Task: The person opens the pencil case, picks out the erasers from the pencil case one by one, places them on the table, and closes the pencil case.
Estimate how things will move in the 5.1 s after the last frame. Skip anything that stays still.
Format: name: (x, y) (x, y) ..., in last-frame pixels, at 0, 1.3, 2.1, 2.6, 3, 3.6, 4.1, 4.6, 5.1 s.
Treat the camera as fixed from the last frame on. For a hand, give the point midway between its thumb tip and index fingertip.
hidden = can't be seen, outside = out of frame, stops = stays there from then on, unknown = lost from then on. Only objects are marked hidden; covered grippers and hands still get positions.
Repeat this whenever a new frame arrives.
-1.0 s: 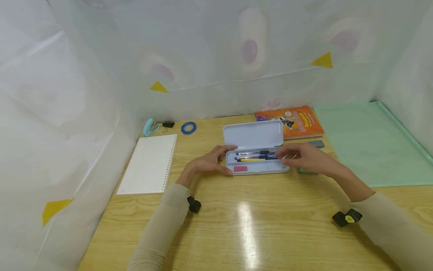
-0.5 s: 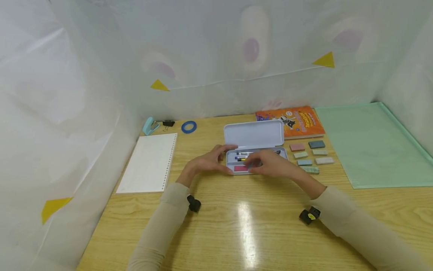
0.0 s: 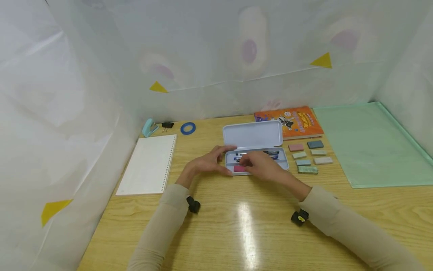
light blue pencil case: (255, 151) (255, 151) (255, 151) (255, 151) (255, 151) (255, 152) (256, 159) stops
bright pink eraser: (240, 169) (301, 157) (326, 167) stops
right hand: (244, 167) (305, 153) (332, 165) (335, 158) (307, 141) (283, 120) (268, 141) (257, 162) (256, 164)

